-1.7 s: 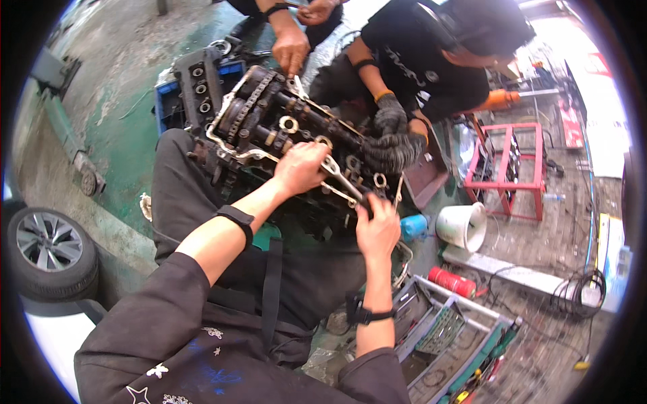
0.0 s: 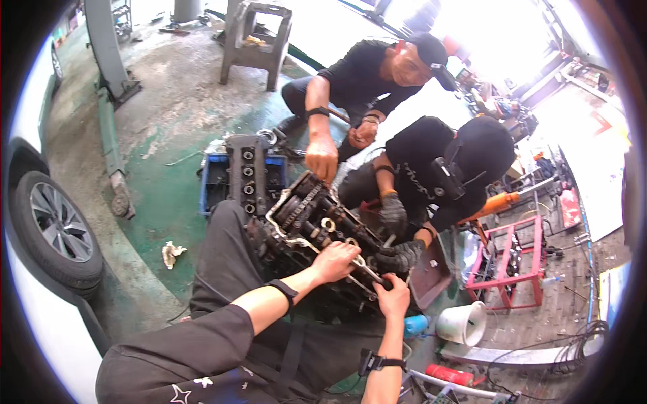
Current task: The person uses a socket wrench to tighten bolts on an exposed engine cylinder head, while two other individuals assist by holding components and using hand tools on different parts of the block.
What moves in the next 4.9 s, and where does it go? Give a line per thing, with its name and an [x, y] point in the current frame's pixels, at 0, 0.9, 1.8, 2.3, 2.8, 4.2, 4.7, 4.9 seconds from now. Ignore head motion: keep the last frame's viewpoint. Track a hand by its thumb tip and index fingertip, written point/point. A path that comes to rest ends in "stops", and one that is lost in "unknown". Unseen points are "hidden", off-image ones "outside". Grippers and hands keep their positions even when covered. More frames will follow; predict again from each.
ratchet socket wrench with black grip: [372, 275] [346, 290] [318, 273] [337, 289] [325, 278] [308, 261] [310, 267] [311, 270]
left hand: [353, 264]/[357, 250] [354, 264]/[360, 251] [349, 255]/[352, 233] [345, 260]/[350, 242] [343, 256]/[347, 239] [347, 254]/[354, 241] stops
right hand: [375, 283]/[385, 277] [324, 316]/[349, 301] [287, 300]/[308, 295] [330, 320]/[335, 315] [308, 306]/[310, 310] unknown

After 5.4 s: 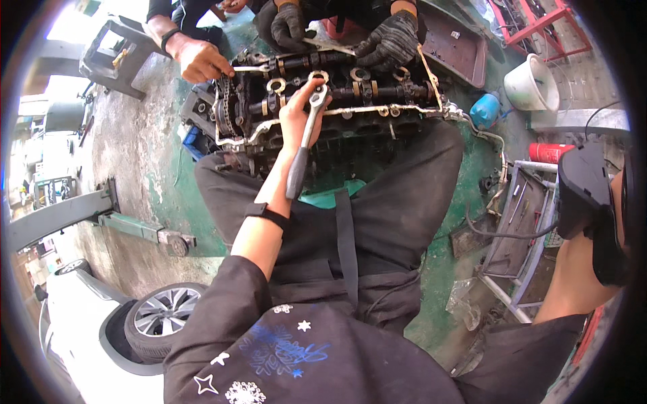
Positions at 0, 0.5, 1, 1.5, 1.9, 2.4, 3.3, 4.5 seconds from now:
ratchet socket wrench with black grip: [305, 142] [300, 144] [299, 151] [313, 143] [311, 145] [323, 148] [340, 123] [398, 103]
left hand: [326, 96]/[318, 79] [323, 99]/[314, 82] [323, 106]/[314, 89] [323, 99]/[315, 84] [322, 103]/[316, 90] [318, 109]/[316, 89] [305, 102]/[302, 84] [354, 98]/[353, 77]

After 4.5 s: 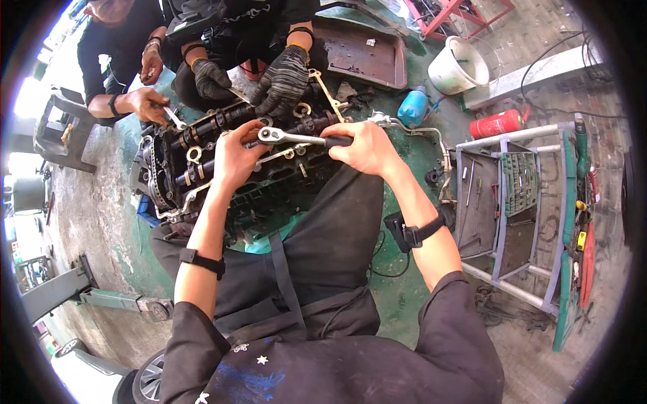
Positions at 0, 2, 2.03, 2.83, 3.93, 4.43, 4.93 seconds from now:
ratchet socket wrench with black grip: [306, 139] [293, 173] [293, 174] [324, 145] [321, 140] [269, 183] [326, 143]
left hand: [266, 146]/[261, 126] [282, 135]/[270, 123] [281, 134]/[269, 123] [281, 139]/[273, 127] [280, 139]/[270, 124] [286, 136]/[277, 124] [280, 137]/[276, 122]
right hand: [333, 149]/[325, 133] [294, 216]/[305, 187] [290, 217]/[301, 188] [356, 162]/[360, 151] [361, 139]/[358, 142] [259, 218]/[263, 214] [366, 150]/[364, 148]

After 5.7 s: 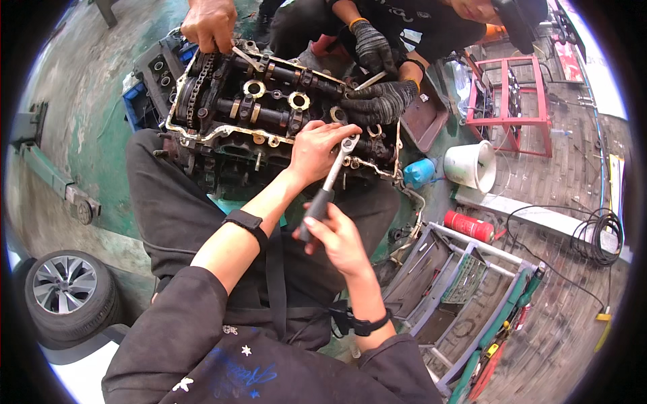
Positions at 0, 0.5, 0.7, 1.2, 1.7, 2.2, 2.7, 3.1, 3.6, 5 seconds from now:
ratchet socket wrench with black grip: [331, 180] [372, 177] [333, 178] [328, 183] [359, 178] [329, 171] [374, 171] [326, 175] [323, 177] [331, 183]
right hand: [310, 215]/[308, 204] [387, 202]/[382, 197] [312, 215]/[315, 202] [316, 219]/[316, 209] [373, 203]/[366, 200] [310, 203]/[310, 189] [400, 206]/[387, 209] [305, 212]/[295, 209] [362, 208]/[358, 204] [316, 220]/[310, 210]

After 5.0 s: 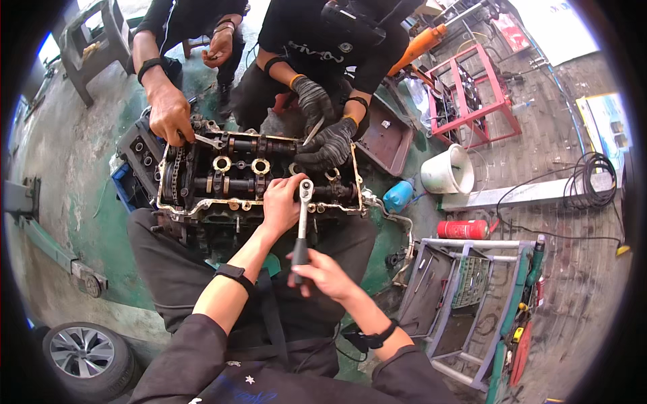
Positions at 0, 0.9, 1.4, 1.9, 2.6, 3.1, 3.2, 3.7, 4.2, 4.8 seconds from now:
ratchet socket wrench with black grip: [302, 230] [290, 226] [335, 213] [292, 229] [326, 225] [309, 231] [318, 229] [330, 225] [305, 228] [310, 228]
right hand: [296, 264]/[290, 257] [271, 265]/[277, 262] [364, 232]/[360, 230] [272, 276]/[278, 257] [339, 255]/[337, 251] [306, 274]/[303, 277] [325, 265]/[322, 270] [352, 248]/[345, 249] [300, 272]/[300, 275] [305, 274]/[302, 276]

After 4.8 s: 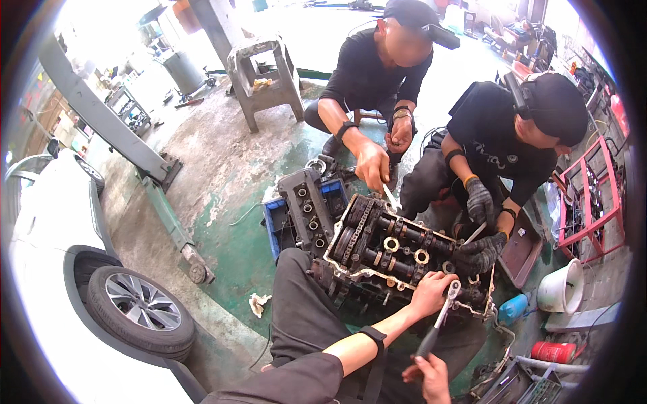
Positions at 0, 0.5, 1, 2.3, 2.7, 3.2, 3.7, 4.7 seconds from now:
ratchet socket wrench with black grip: [440, 319] [446, 321] [444, 318] [429, 315] [464, 319] [431, 318] [464, 319] [444, 322]
right hand: [418, 355]/[413, 356] [431, 360]/[431, 361] [426, 348]/[422, 353] [401, 341]/[401, 338] [474, 342]/[473, 337] [413, 337]/[411, 333] [476, 338]/[470, 336] [435, 352]/[430, 352]

